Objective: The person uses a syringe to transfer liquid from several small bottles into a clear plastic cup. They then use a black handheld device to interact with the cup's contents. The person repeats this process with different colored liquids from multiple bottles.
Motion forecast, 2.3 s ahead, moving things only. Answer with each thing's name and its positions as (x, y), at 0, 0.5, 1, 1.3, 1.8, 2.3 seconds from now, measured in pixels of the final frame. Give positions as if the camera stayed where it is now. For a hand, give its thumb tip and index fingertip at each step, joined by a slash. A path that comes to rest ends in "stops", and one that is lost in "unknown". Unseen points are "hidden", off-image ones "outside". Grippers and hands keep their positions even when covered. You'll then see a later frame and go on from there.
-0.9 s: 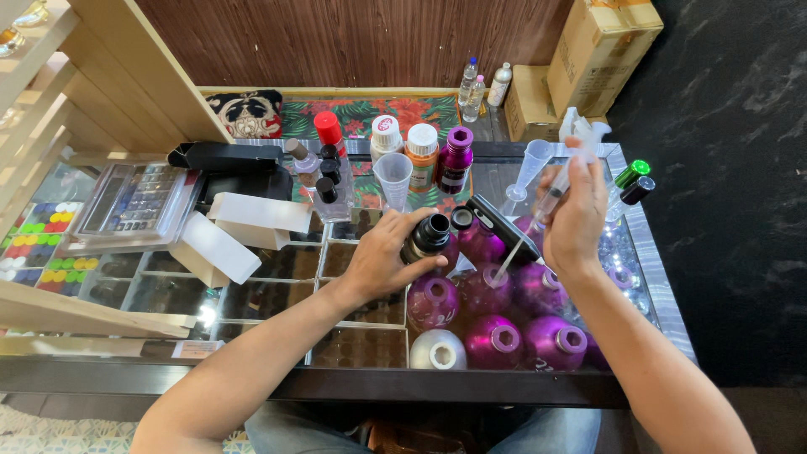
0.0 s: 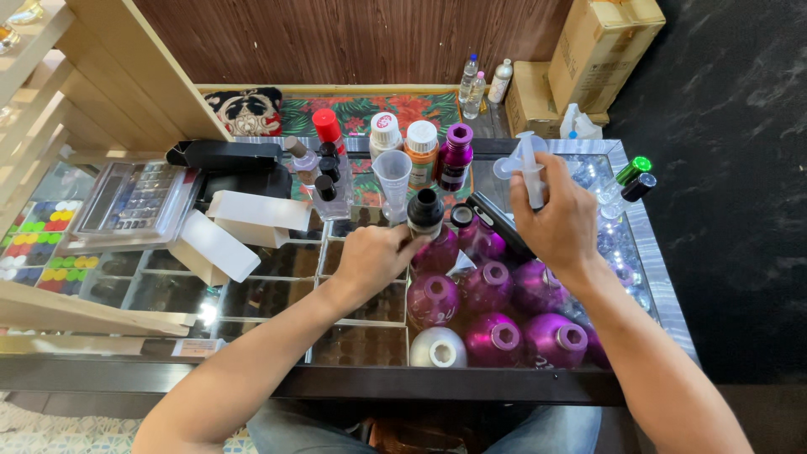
clear syringe with long needle: (532, 177) (502, 207) (485, 233) (500, 201) (533, 176) (539, 174)
small open black bottle: (425, 213) (426, 193) stops
narrow clear plastic measuring cup: (514, 164) (472, 192) (447, 226) (430, 224) (422, 222) (420, 225)
left hand: (429, 241)/(401, 249) (433, 239)/(425, 228) (444, 252)/(434, 222) (436, 243)/(430, 226) (426, 241)/(418, 234) (425, 244)/(418, 230)
right hand: (516, 179)/(529, 163) (489, 213)/(493, 201) (470, 241)/(463, 229) (500, 195)/(481, 182) (556, 158)/(559, 162) (566, 161)/(588, 147)

